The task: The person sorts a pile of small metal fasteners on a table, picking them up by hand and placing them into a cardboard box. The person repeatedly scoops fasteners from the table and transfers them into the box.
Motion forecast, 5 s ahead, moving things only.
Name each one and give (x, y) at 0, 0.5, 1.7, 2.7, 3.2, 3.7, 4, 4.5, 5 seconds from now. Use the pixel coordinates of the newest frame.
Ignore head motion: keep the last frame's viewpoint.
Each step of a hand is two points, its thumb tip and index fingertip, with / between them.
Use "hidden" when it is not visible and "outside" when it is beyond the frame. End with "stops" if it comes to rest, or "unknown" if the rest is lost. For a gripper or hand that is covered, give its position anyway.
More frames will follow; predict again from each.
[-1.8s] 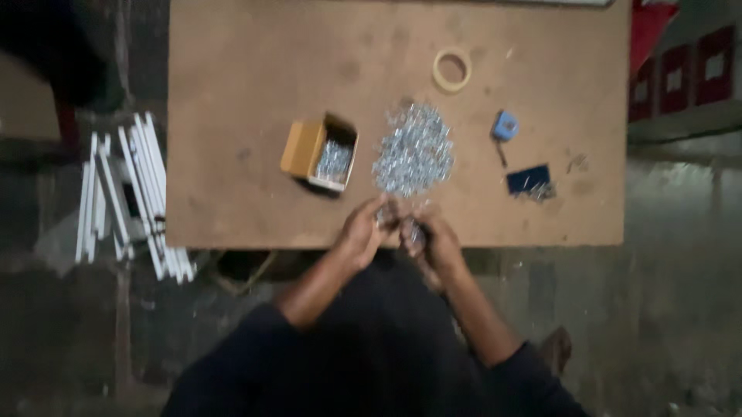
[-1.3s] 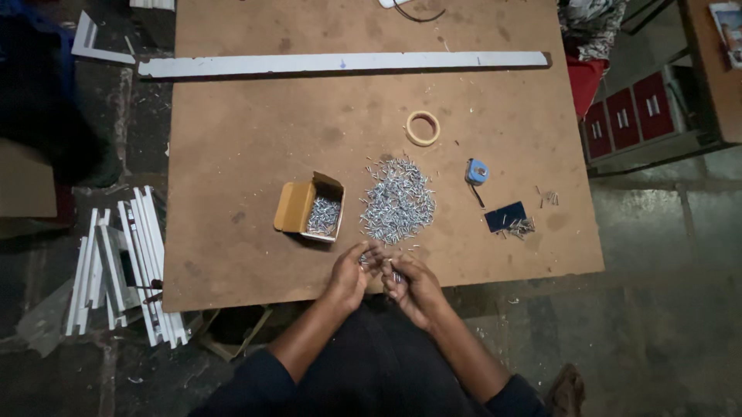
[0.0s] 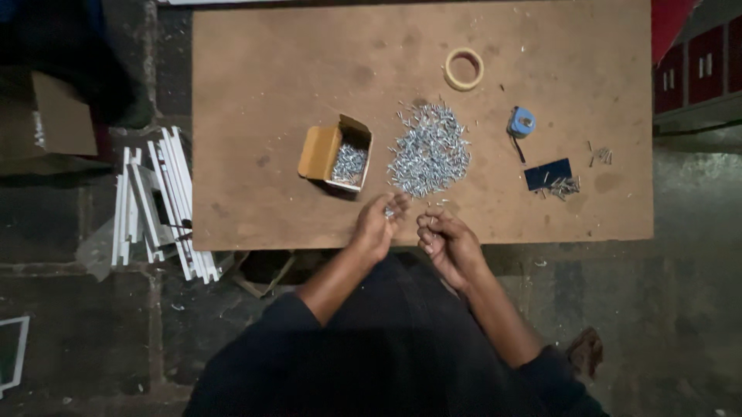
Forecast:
handful of small silver screws: (390, 213) (405, 205) (451, 217) (437, 232) (442, 230) (433, 218) (417, 208) (409, 204) (401, 207)
left hand: (389, 194)/(402, 193) (401, 186)/(418, 188) (453, 202)/(455, 187) (436, 219)/(441, 213) (439, 217)/(447, 209) (430, 203)/(443, 198) (414, 191)/(429, 190) (409, 187)/(424, 187) (400, 189)/(418, 190)
right hand: (434, 221)/(428, 211) (439, 209)/(427, 196) (512, 219)/(498, 215) (508, 226)/(504, 219) (509, 211)/(495, 208) (494, 191)/(477, 193) (446, 191)/(433, 196) (467, 198)/(454, 190) (440, 201)/(431, 191)

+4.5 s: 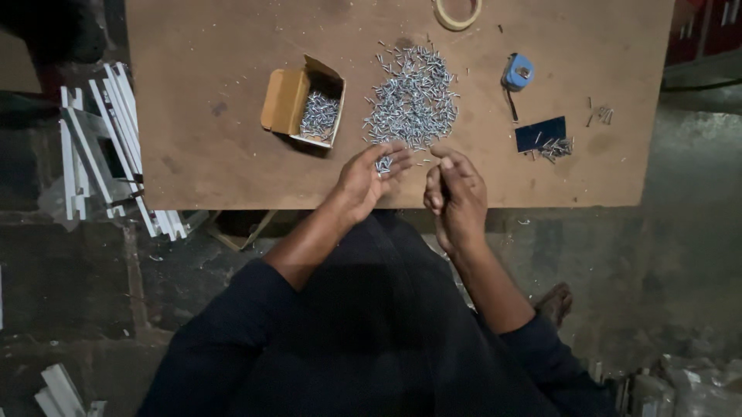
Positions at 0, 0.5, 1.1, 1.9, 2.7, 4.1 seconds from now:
handful of small silver screws: (384, 164) (376, 168) (374, 171) (376, 182) hidden hidden
left hand: (384, 146)/(402, 146) (374, 148)/(395, 149) (372, 149)/(393, 150) (370, 156)/(394, 162) (313, 96)/(317, 88) (345, 203)/(347, 194)
right hand: (445, 162)/(432, 153) (415, 165)/(406, 152) (413, 172)/(402, 157) (464, 171)/(439, 154) (443, 192)/(432, 193) (471, 88)/(464, 82)

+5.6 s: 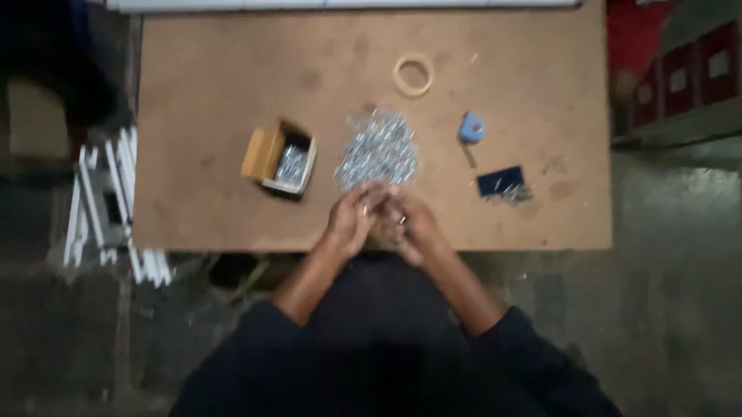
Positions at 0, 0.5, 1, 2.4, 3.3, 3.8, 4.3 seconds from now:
handful of small silver screws: (399, 217) (370, 208) hidden (414, 266) hidden hidden hidden
small bunch of silver screws: hidden (358, 215) (351, 219) (356, 236) hidden hidden hidden
left hand: (362, 187)/(378, 185) (346, 187)/(372, 187) (344, 196)/(367, 196) (353, 218)/(361, 226) (399, 283)/(388, 297) (347, 254)/(336, 258) (301, 393)/(296, 397)
right hand: (396, 189)/(390, 202) (372, 205)/(363, 195) (387, 214)/(376, 209) (415, 247)/(411, 260) (472, 307)/(473, 321) (433, 238)/(433, 238) (504, 373)/(503, 375)

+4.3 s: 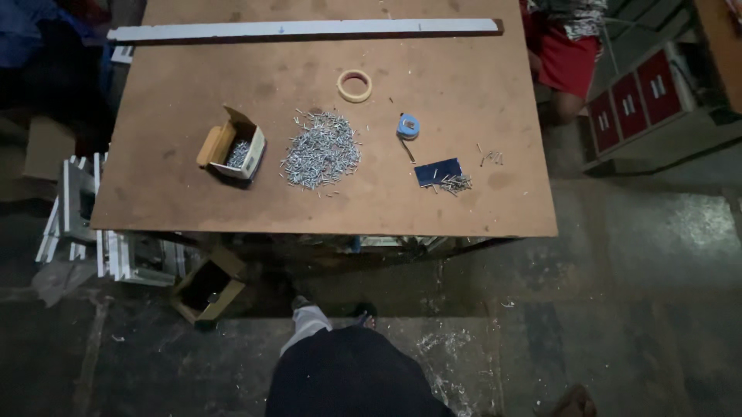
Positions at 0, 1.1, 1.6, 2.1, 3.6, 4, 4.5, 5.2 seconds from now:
handful of small silver screws: hidden (336, 241) (311, 233) hidden (374, 226) (380, 248) (377, 237) (368, 237)
left hand: (246, 398)/(241, 406) (295, 212)/(304, 221) (308, 223)/(315, 225) (289, 213)/(300, 217) (309, 215)/(324, 211) (319, 231)/(326, 226) (315, 219)/(326, 218) (317, 218)/(330, 221)
right hand: (471, 385)/(471, 388) (338, 229)/(337, 228) (318, 216)/(311, 219) (289, 222)/(288, 225) (380, 212)/(366, 212) (383, 234)/(374, 233) (382, 224)/(370, 221) (337, 216)/(330, 217)

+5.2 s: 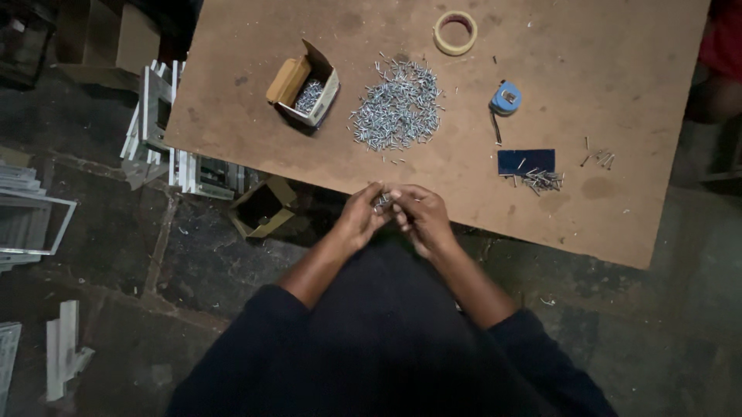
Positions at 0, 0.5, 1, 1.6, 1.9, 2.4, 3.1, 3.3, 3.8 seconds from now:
handful of small silver screws: (425, 217) (419, 216) (414, 216) (409, 216) (416, 220) (407, 224) (405, 231) hidden hidden
left hand: (376, 183)/(389, 189) (375, 195)/(386, 193) (388, 195)/(397, 194) (376, 198)/(388, 195) (380, 199)/(394, 196) (378, 202)/(391, 198) (380, 201)/(394, 199) (382, 200)/(396, 205) (389, 199)/(400, 204)
right hand: (397, 194)/(390, 191) (429, 203)/(417, 200) (416, 198)/(409, 199) (416, 206)/(405, 200) (419, 203)/(409, 199) (410, 210)/(402, 204) (404, 212)/(394, 209) (402, 209)/(392, 209) (401, 204)/(391, 207)

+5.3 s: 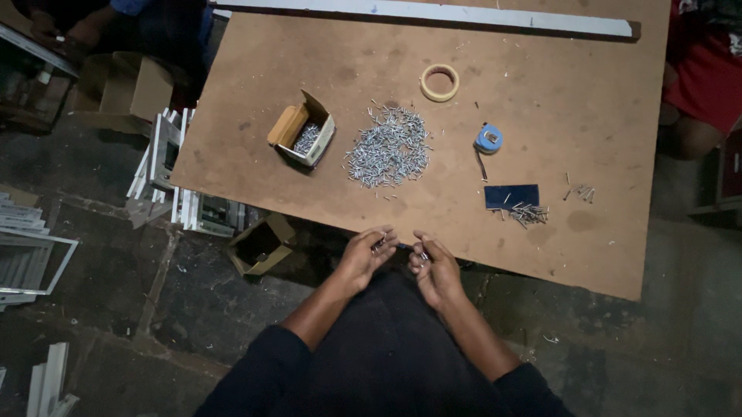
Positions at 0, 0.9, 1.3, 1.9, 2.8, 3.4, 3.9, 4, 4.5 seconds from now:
handful of small silver screws: (422, 255) (419, 247) (390, 219) (382, 239) (395, 248) hidden hidden hidden (383, 242)
small bunch of silver screws: (378, 244) (384, 225) (365, 203) (353, 184) hidden hidden hidden hidden hidden
left hand: (378, 233)/(390, 229) (383, 212)/(392, 213) (363, 187)/(375, 191) (353, 169)/(363, 171) (292, 118)/(302, 117) (356, 202)/(367, 209) (353, 206)/(362, 215) (353, 207)/(361, 216) (351, 207)/(362, 207)
right hand: (427, 240)/(417, 234) (413, 223)/(406, 223) (398, 202)/(387, 196) (392, 227)/(383, 224) (408, 237)/(398, 234) (376, 211)/(372, 210) (365, 216)/(362, 218) (360, 213)/(357, 214) (390, 232)/(386, 227)

